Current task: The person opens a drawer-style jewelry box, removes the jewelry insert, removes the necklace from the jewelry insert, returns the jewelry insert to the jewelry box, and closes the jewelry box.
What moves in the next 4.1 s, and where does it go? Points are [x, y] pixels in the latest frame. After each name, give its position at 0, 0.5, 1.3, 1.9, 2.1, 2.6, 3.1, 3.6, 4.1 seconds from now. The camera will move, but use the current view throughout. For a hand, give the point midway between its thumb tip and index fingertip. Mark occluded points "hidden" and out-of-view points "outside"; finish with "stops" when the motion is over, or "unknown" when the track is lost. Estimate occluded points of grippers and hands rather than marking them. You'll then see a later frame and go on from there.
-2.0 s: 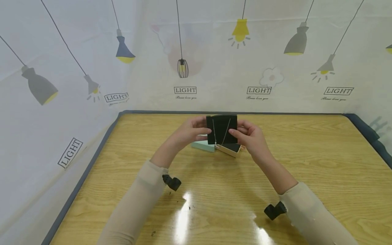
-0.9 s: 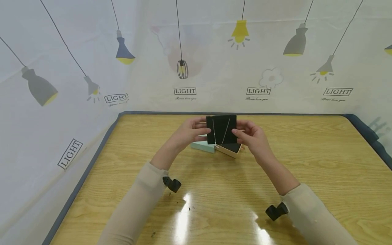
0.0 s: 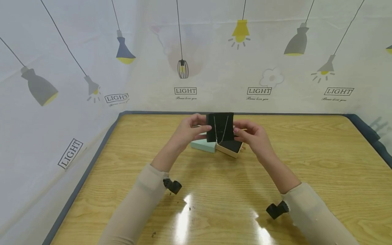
thin silver necklace: [219, 135] [220, 135] [222, 134] [225, 137] [224, 137] [226, 142] [226, 130] stops
left hand: [210, 125] [210, 126] [212, 127] [218, 130] [220, 132] stops
right hand: [232, 127] [232, 127] [232, 126] [229, 125] [229, 124] [227, 126] [227, 131] stops

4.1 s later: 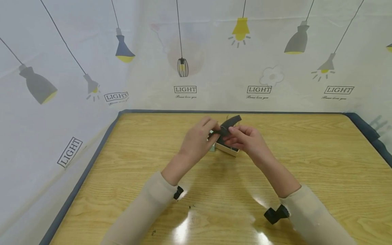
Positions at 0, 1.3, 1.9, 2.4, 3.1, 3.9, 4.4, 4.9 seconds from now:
black foam jewelry insert: [225, 127] [222, 128] [219, 132] [219, 135] [218, 131] stops
thin silver necklace: [225, 130] [222, 132] [225, 127] [227, 123] [235, 137] [230, 138] stops
left hand: [218, 133] [214, 133] [213, 135] [212, 136] [209, 132] [206, 127] [206, 127] [210, 131]
right hand: [227, 132] [224, 135] [224, 130] [238, 115] [251, 109] [234, 122] [231, 121] [228, 123]

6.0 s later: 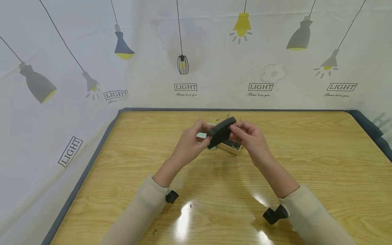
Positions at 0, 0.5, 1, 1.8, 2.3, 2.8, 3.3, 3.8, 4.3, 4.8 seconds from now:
thin silver necklace: [233, 142] [233, 142] [234, 142] [234, 140] [234, 137] stops

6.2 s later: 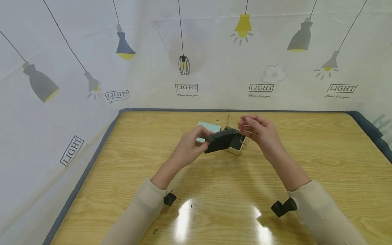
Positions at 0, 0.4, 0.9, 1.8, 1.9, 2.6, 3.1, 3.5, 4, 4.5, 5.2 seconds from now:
thin silver necklace: [244, 135] [246, 137] [249, 137] [258, 135] [260, 135] [272, 136] [281, 135] [289, 135] [298, 135] [300, 138] [298, 140]
right hand: [241, 118] [243, 117] [247, 115] [256, 111] [258, 112] [272, 113] [284, 113] [291, 112] [301, 112] [302, 117] [299, 122]

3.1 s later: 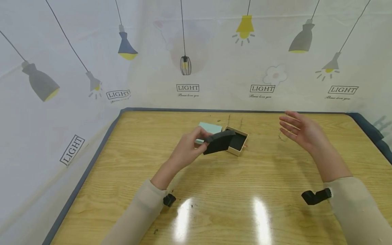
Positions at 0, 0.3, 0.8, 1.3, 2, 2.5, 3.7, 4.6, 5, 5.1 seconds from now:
black foam jewelry insert: [219, 142] [219, 142] [218, 142] [218, 142] [218, 143] [218, 143] [220, 146] [224, 150] stops
thin silver necklace: [282, 136] [291, 136] [299, 136] [302, 139] [299, 141] [300, 141] [304, 139] stops
right hand: [285, 113] [293, 113] [302, 113] [304, 118] [300, 123] [303, 129] [251, 131] [232, 141] stops

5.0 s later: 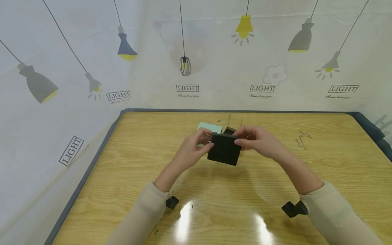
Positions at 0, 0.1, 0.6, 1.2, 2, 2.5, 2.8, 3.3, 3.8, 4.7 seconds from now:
black foam jewelry insert: [224, 149] [225, 149] [228, 146] [232, 140] [236, 132] [236, 132] [234, 134] [234, 135] stops
tan jewelry box drawer: [230, 131] [230, 131] [230, 131] [230, 131] [230, 131] [230, 131] [230, 131] [230, 131] [231, 149] [230, 149]
right hand: [233, 140] [233, 140] [236, 136] [239, 129] [246, 124] [245, 125] [242, 127] [241, 129] [237, 135] [234, 139]

